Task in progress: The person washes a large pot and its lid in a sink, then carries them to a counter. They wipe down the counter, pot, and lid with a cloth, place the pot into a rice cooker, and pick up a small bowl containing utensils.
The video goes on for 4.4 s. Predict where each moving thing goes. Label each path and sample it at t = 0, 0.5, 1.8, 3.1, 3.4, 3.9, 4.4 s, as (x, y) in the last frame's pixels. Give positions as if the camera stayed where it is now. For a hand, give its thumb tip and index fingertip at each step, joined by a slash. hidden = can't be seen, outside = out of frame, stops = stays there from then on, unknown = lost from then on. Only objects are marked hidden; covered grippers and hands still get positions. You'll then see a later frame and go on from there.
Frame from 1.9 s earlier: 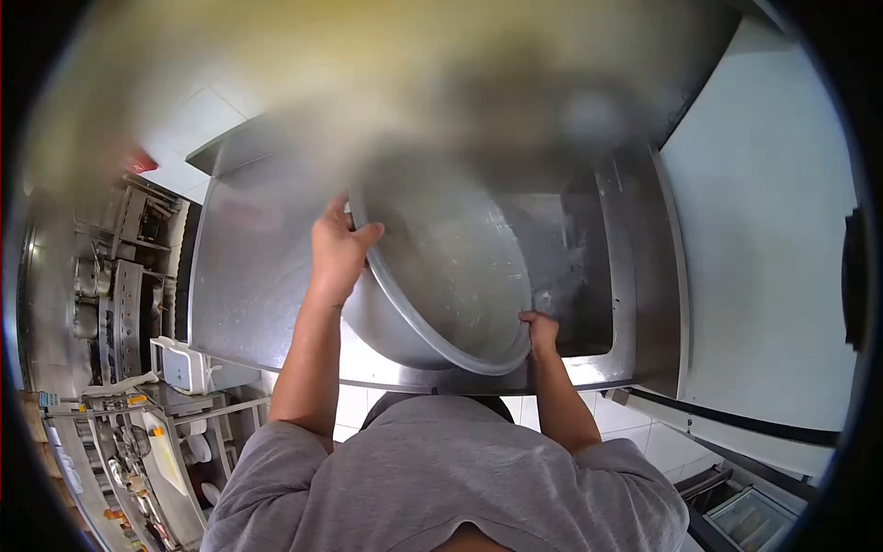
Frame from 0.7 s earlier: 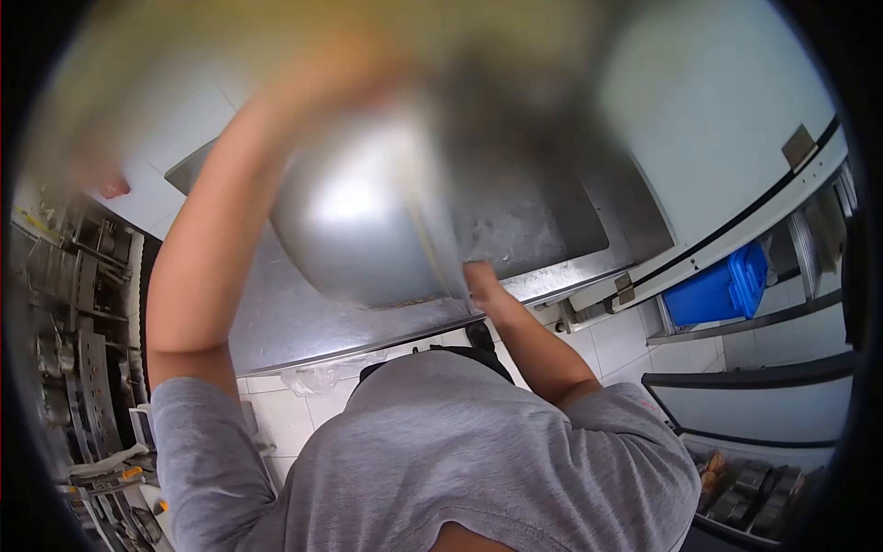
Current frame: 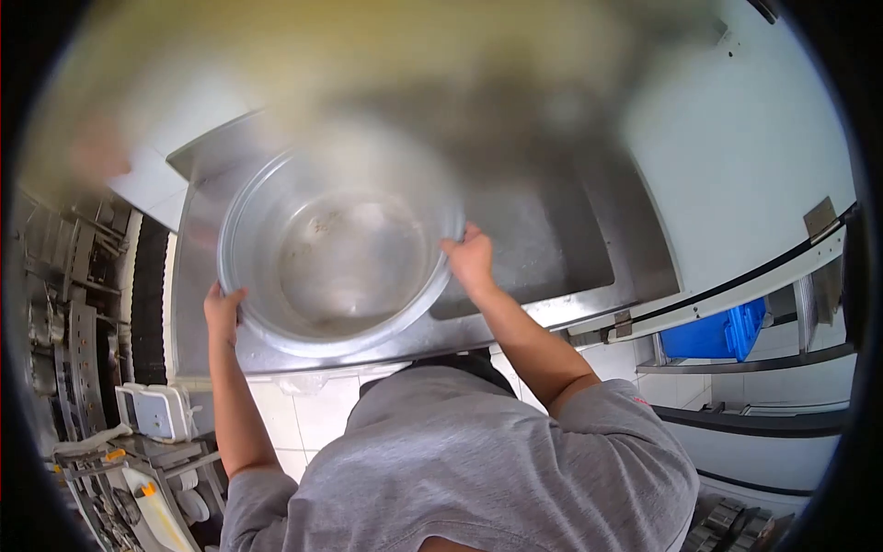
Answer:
large aluminum pot: (342, 246) (361, 220) (376, 222) (351, 231) (354, 234) (359, 234) (358, 227)
blue-green scouring pad: hidden hidden (345, 254) (369, 221) (383, 229) (415, 203) (394, 228)
left hand: (241, 291)/(231, 277) (276, 272)/(245, 266) (283, 227)/(262, 210) (281, 223)/(268, 204) (285, 222)/(270, 203) stops
right hand: (449, 238)/(456, 231) (569, 104)/(566, 98) (351, 254)/(344, 255) (364, 213)/(363, 211) (387, 225)/(390, 223) (406, 194)/(408, 193) (384, 209)/(384, 205)

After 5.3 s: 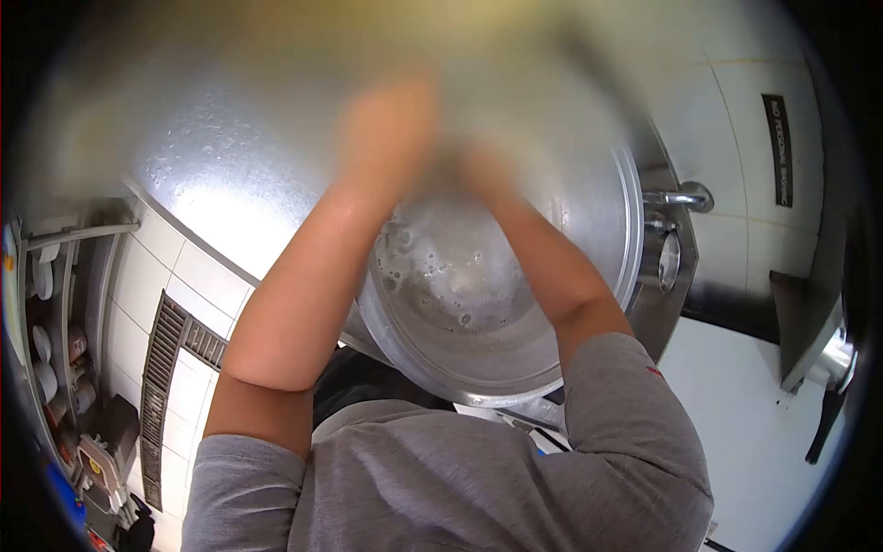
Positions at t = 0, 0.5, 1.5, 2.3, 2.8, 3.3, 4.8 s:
right hand: (475, 154)/(474, 148) (431, 196)/(432, 187) (479, 121)/(476, 119) (489, 159)/(488, 158) (481, 185)/(480, 180) (477, 174)/(478, 171) (489, 202)/(489, 196)

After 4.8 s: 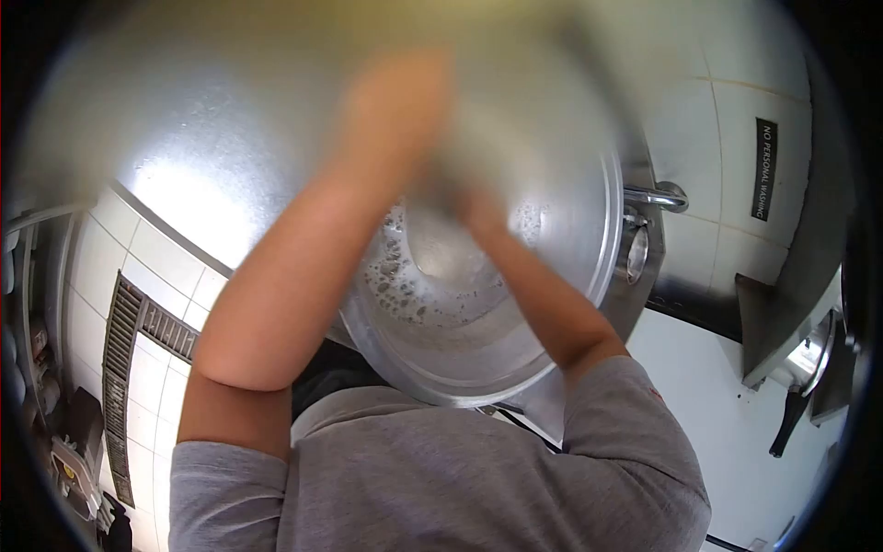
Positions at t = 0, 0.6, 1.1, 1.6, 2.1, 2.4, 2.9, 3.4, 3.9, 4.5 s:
large aluminum pot: (476, 241) (469, 245) (469, 245) (468, 245) (472, 252) (482, 258) (486, 266) (498, 253) (554, 218) (552, 213)
blue-green scouring pad: hidden hidden hidden hidden hidden hidden (406, 334) (538, 291) (636, 254) (636, 254)
right hand: (465, 185)/(464, 178) (467, 136)/(468, 135) (415, 199)/(415, 191) (444, 161)/(444, 157) (455, 122)/(454, 121) (348, 227)/(353, 217) (424, 356)/(418, 336) (543, 124)/(536, 117) (660, 229)/(665, 220) (472, 159)/(485, 135)

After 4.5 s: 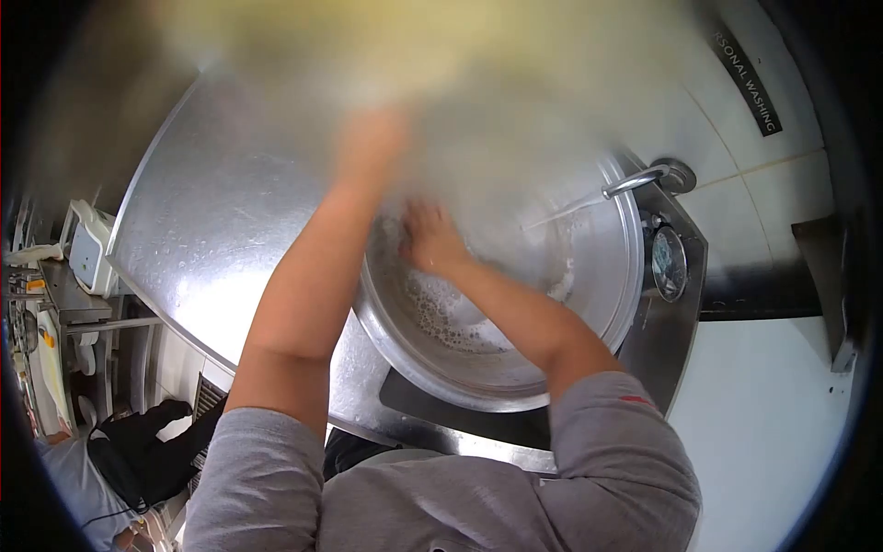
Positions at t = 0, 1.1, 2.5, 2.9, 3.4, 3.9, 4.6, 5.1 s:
large aluminum pot: (497, 262) (493, 269) hidden (493, 264) (501, 261) (504, 264) (468, 221) (473, 227)
right hand: (411, 237)/(421, 209) (482, 192)/(489, 181) (564, 296)/(567, 292) (386, 245)/(388, 242) (597, 185)/(585, 173) (593, 151)/(575, 137) (584, 168)/(579, 167) (589, 186)/(561, 184)

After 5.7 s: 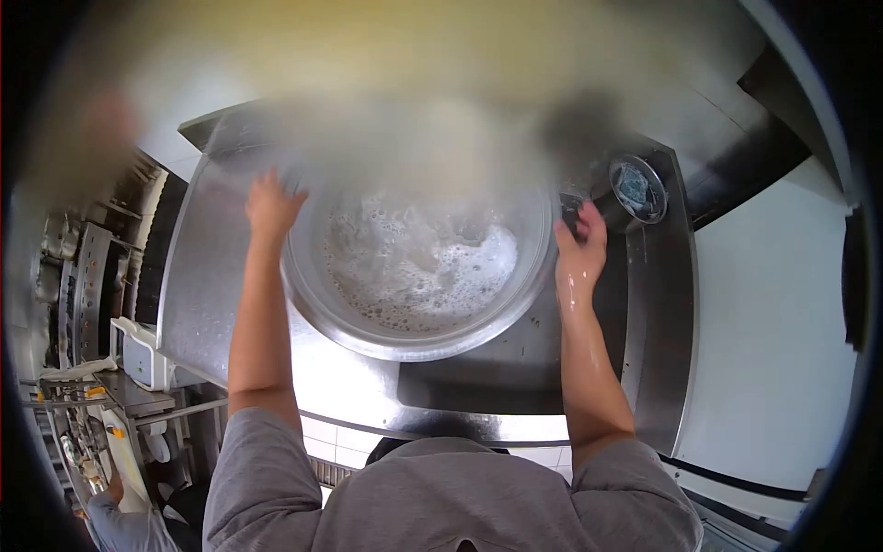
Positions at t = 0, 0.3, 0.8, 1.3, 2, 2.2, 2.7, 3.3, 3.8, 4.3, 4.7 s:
large aluminum pot: (419, 237) (416, 230) (397, 290) (531, 262) (407, 254) (427, 252) (427, 239) (422, 258) (420, 253) (434, 272) (432, 270)
left hand: (300, 195)/(280, 172) (292, 238)/(286, 199) (487, 319)/(466, 140) (710, 449)/(771, 328) (290, 308)/(266, 276) (305, 295)/(295, 277) (305, 211)/(288, 190) (320, 173)/(316, 157) (317, 165)/(312, 149) (344, 158)/(343, 145) (342, 156)/(341, 145)
right hand: (556, 223)/(587, 206) (517, 310)/(529, 292) (480, 362)/(476, 349) (461, 382)/(451, 367) (551, 295)/(556, 275) (549, 292)/(563, 272) (481, 225)/(506, 201) (514, 260)/(519, 261) (495, 306)/(503, 303) (374, 192)/(381, 188) (414, 347)/(417, 344)

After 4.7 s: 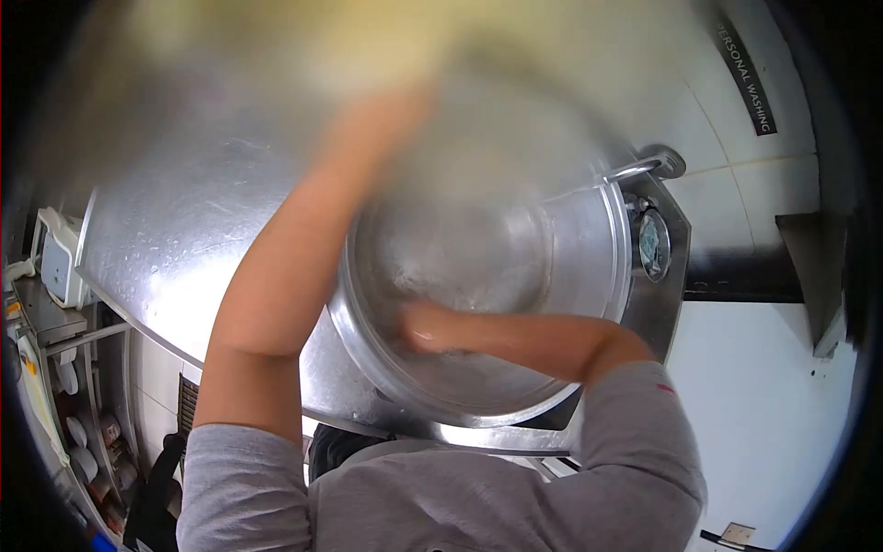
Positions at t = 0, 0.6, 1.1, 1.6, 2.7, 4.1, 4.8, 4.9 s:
large aluminum pot: (476, 269) (486, 260) (486, 257) (493, 234) (475, 252) (479, 249) (550, 337) (579, 349)
left hand: (442, 92)/(435, 75) (426, 92)/(414, 75) (429, 90)/(417, 73) (415, 84)/(406, 63) (406, 88)/(403, 67) (399, 87)/(390, 72) (431, 192)/(414, 202) (454, 210)/(448, 223)
right hand: (412, 340)/(413, 336) (419, 309)/(425, 307) (467, 276)/(482, 245) (435, 164)/(446, 140) (430, 319)/(432, 315) (533, 208)/(534, 204) (669, 375)/(673, 358) (686, 393)/(691, 368)

